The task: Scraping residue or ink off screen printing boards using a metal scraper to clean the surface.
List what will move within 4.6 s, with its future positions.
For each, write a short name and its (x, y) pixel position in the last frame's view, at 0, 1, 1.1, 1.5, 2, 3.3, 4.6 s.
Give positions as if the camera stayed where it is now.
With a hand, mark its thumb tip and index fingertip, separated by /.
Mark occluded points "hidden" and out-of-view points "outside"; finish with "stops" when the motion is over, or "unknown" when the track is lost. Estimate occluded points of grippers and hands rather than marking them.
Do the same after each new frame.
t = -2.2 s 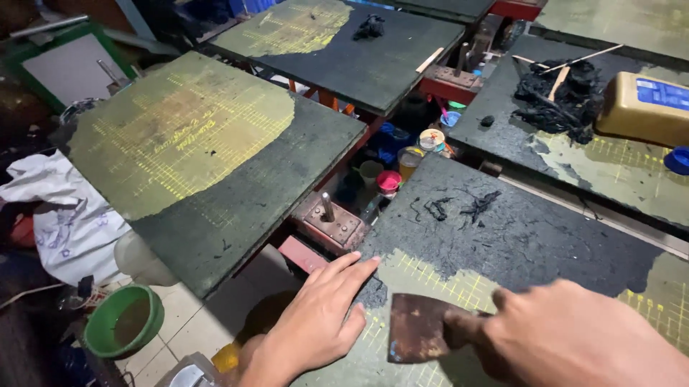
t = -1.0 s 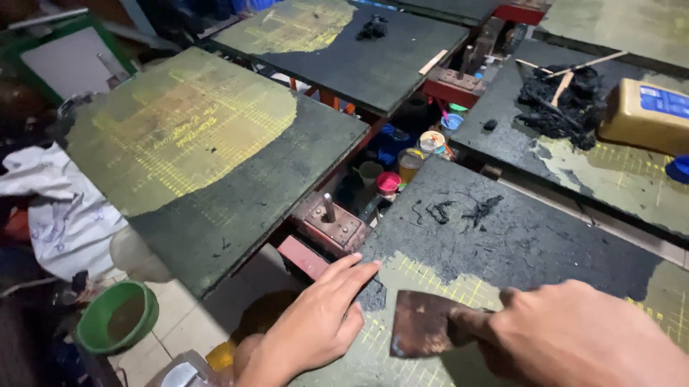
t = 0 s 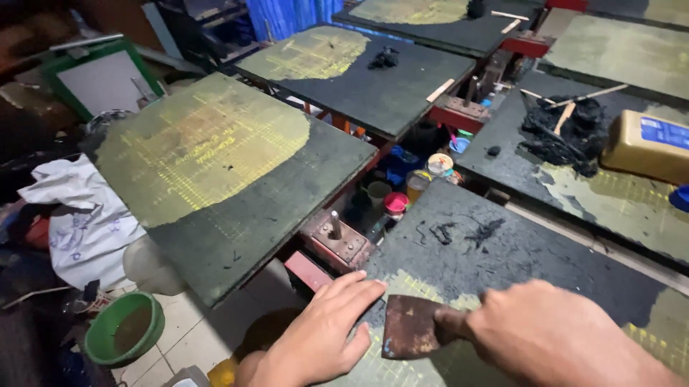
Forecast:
rusty metal scraper with white handle: (434, 326) (449, 311) (447, 310) (441, 309) (446, 305) (436, 238) (434, 220)
left hand: (365, 325)/(384, 289) (364, 325)/(383, 289) (364, 324)/(384, 289) (362, 327)/(383, 292) (362, 326)/(382, 292) (366, 314)/(368, 265) (364, 296)/(373, 278)
right hand: (493, 332)/(468, 326) (523, 329)/(474, 312) (511, 333)/(477, 313) (504, 329)/(459, 304) (497, 325)/(470, 305) (483, 275)/(465, 254) (451, 155)/(445, 153)

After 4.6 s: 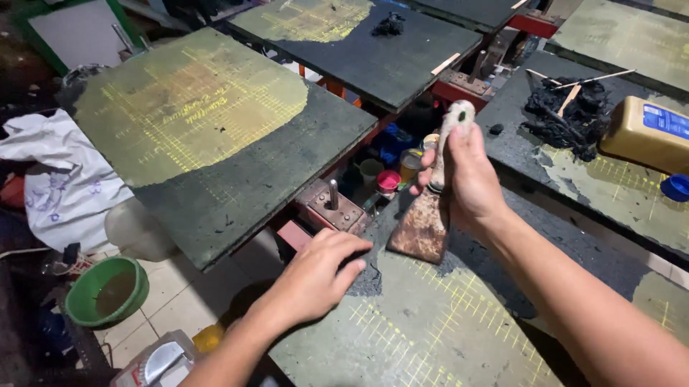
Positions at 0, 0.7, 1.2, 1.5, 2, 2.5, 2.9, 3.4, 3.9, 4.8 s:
rusty metal scraper with white handle: (434, 193) (417, 211) (412, 205) (410, 206) (416, 203) (412, 207) stops
left hand: (360, 265)/(369, 249) (381, 251)/(385, 247) (378, 255)/(379, 255) (377, 256)/(377, 256) (376, 243)/(383, 246) (377, 254)/(379, 255) (376, 261)/(370, 265) (377, 256)/(373, 259) (373, 264)/(368, 266) (374, 258)/(375, 257)
right hand: (457, 127)/(451, 126) (421, 142)/(416, 137) (410, 147)/(410, 130) (404, 151)/(406, 127) (421, 141)/(419, 128) (410, 149)/(410, 134) (405, 155)/(407, 136) (416, 149)/(414, 136) (404, 156)/(406, 141) (415, 151)/(411, 138)

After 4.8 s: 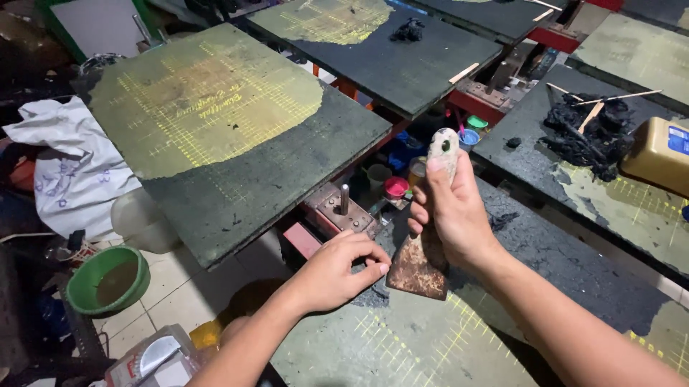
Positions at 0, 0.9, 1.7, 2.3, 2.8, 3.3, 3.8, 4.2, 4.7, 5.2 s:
left hand: (384, 269)/(385, 268) (384, 280)/(378, 283) (391, 268)/(383, 276) (393, 275)/(385, 282) (393, 277)/(384, 283) (386, 277)/(382, 281) (383, 282)/(380, 285) (386, 279)/(377, 284) (380, 280)/(374, 280) (374, 273)/(372, 278)
right hand: (434, 161)/(430, 148) (417, 175)/(422, 151) (423, 163)/(430, 169) (419, 170)/(421, 159) (423, 173)/(433, 176) (422, 172)/(430, 156) (417, 177)/(425, 157) (414, 176)/(422, 171) (412, 176)/(416, 159) (412, 170)/(419, 154)

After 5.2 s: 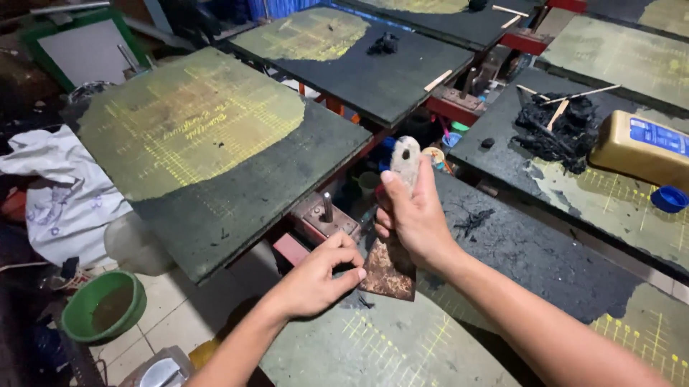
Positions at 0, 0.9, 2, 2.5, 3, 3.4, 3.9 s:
rusty metal scraper with white handle: (396, 226) (388, 232) (388, 230) (385, 230) (386, 225) (387, 224) (453, 174)
left hand: (359, 276)/(357, 280) (363, 283)/(350, 288) (361, 287)/(355, 291) (362, 282)/(356, 287) (358, 275)/(352, 279) (354, 277)/(351, 282) (337, 279)/(348, 258)
right hand: (385, 174)/(391, 160) (370, 183)/(377, 174) (371, 185)/(374, 162) (369, 182)/(373, 159) (374, 175)/(378, 156) (377, 173)/(379, 155) (501, 97)/(471, 100)

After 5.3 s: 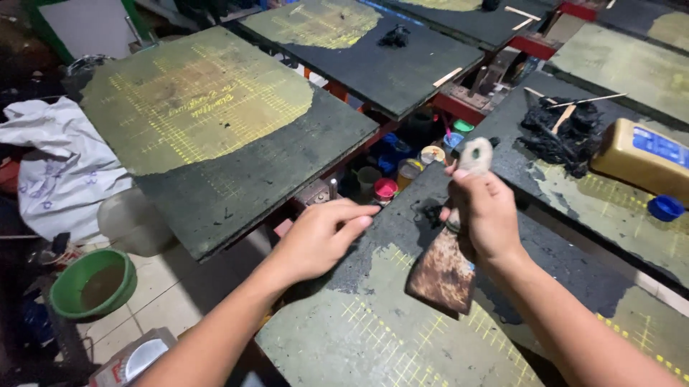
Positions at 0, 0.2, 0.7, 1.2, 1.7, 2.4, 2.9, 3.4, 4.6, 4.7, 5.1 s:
rusty metal scraper with white handle: (454, 236) (473, 223) (441, 246) (440, 243) (426, 284) (428, 241) (399, 209) (393, 213) stops
left hand: (366, 219)/(378, 213) (410, 198)/(414, 187) (360, 245)/(377, 237) (350, 321)/(357, 304) (342, 260)/(357, 232) (362, 257)/(366, 247) (375, 260)/(382, 251) (376, 263)/(368, 261) (368, 271)/(364, 264) stops
right hand: (458, 170)/(451, 176) (502, 159)/(490, 161) (443, 183)/(435, 196) (487, 187)/(455, 195) (475, 329)/(441, 313) (493, 251)/(452, 203) (401, 164)/(382, 167) (386, 173)/(375, 176) (368, 196)/(367, 180) stops

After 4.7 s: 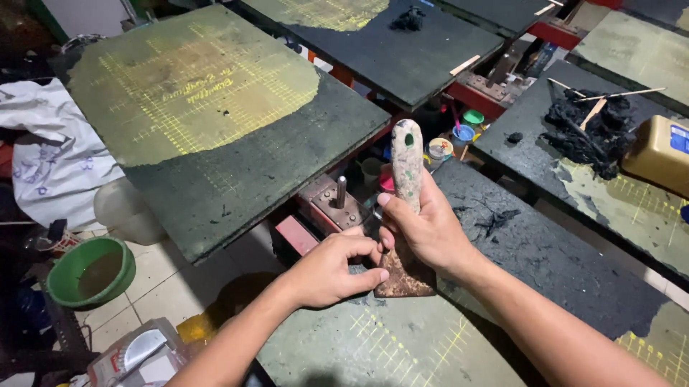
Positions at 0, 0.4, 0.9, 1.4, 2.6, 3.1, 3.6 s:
right hand: (381, 198)/(381, 183) (380, 200)/(380, 179) (379, 201)/(376, 175) (388, 201)/(386, 176) (388, 202)/(389, 187) (389, 199)/(391, 192) (384, 208)/(386, 196)

